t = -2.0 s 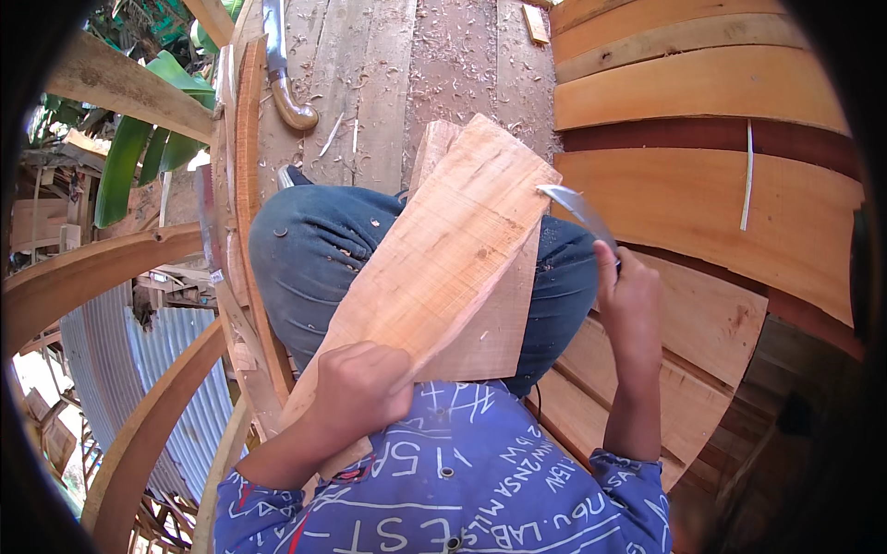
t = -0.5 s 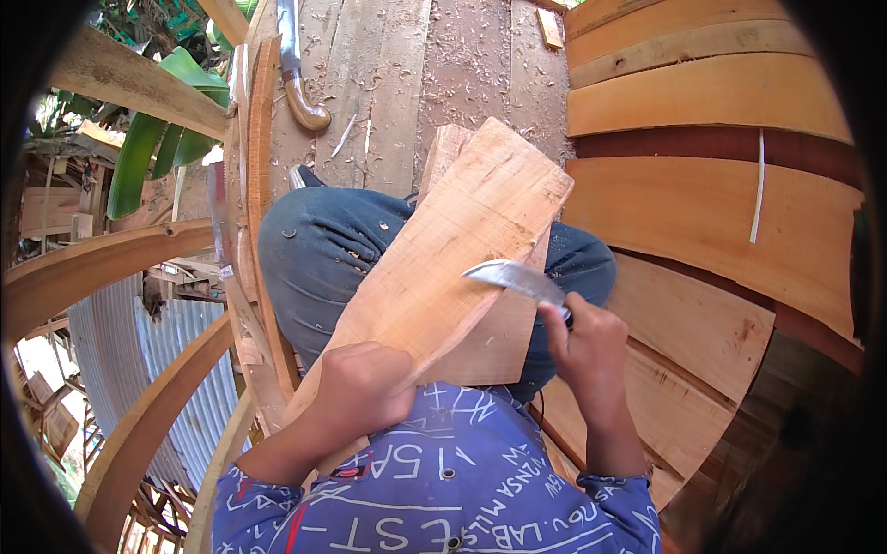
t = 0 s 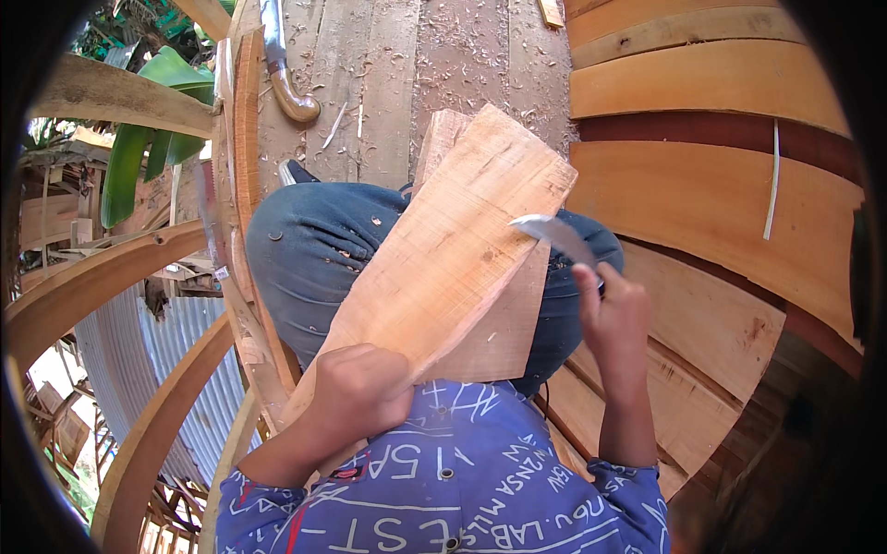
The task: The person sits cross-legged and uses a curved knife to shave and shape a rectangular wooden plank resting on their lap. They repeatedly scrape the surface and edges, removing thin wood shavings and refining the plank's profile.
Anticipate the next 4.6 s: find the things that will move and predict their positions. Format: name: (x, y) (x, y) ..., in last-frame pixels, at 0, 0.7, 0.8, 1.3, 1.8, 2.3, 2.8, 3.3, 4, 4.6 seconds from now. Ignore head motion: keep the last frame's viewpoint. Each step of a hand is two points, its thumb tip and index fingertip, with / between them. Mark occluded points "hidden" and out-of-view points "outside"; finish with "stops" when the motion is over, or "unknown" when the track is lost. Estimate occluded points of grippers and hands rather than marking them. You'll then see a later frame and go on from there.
long shaped wooden plank: (432, 263) (413, 245) (411, 245) (485, 303) (482, 292) (473, 297) (473, 288) stops
small curved knife: (567, 242) (552, 253) (550, 260) (538, 275) (535, 290) (558, 279) (548, 272) (541, 268) (507, 285) (544, 255)
left hand: (395, 382)/(381, 387) (367, 375)/(347, 379) (361, 371)/(340, 375) (416, 397)/(397, 402) (433, 400)/(417, 401) (440, 399)/(431, 401) (439, 394)/(429, 397) stops
right hand: (561, 274)/(583, 293) (550, 272)/(552, 282) (543, 279)/(543, 286) (537, 301)/(531, 287) (538, 309)/(536, 311) (572, 300)/(572, 304) (563, 288)/(563, 294) (556, 284)/(555, 290) (548, 284)/(548, 291) (564, 272)/(565, 280)

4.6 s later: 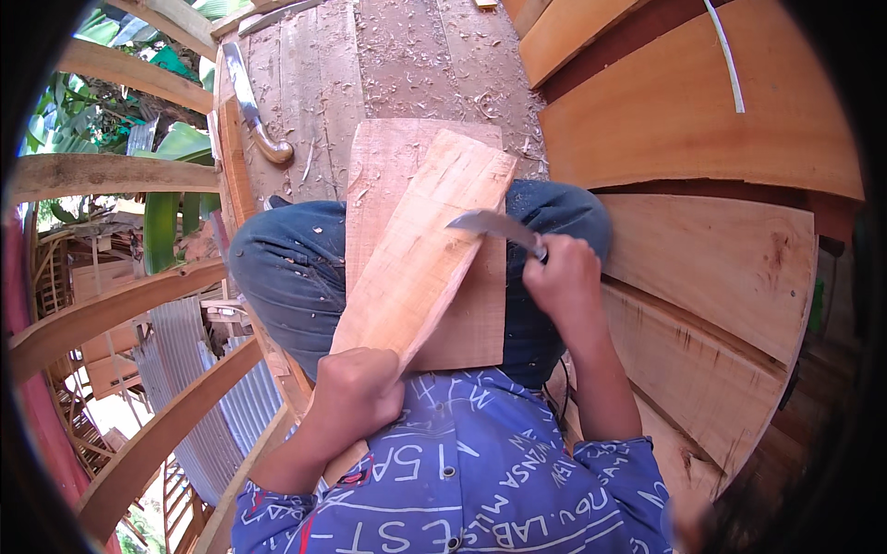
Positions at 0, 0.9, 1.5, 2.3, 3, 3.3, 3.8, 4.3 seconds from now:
small curved knife: (509, 230) (561, 199) (513, 250) (500, 277) (513, 259) (502, 282) (534, 223) (530, 239)
right hand: (533, 243)/(542, 253) (552, 244)/(575, 265) (515, 284)/(559, 301) (518, 285)/(564, 300) (514, 291)/(562, 303) (520, 285)/(566, 299) (522, 259)/(570, 275) (536, 250)/(579, 268)

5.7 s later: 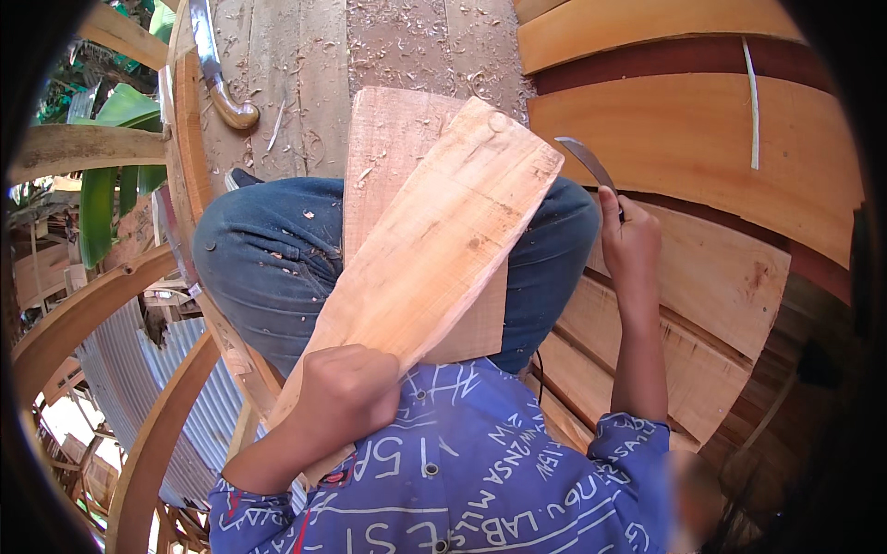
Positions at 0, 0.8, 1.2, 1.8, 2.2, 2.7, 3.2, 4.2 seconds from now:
long shaped wooden plank: (423, 253) (381, 249) (390, 248) (417, 264) (419, 267) (414, 260) (421, 224) (444, 221)
small curved knife: (595, 168) (503, 258) (482, 224) (502, 226) (438, 197) (499, 142) (506, 197) (492, 217)
left hand: (385, 378)/(372, 386) (332, 345)/(290, 341) (350, 286)/(357, 247) (404, 281)/(403, 264) (416, 287)/(416, 263) (404, 290)/(404, 259) (404, 282)/(388, 248) (436, 277)/(429, 195)
right hand: (582, 202)/(598, 232) (489, 255)/(488, 268) (476, 253)/(474, 251) (490, 251)/(493, 266) (458, 220)/(475, 235) (503, 162)/(502, 190) (505, 192)/(492, 218) (483, 231)/(484, 238)

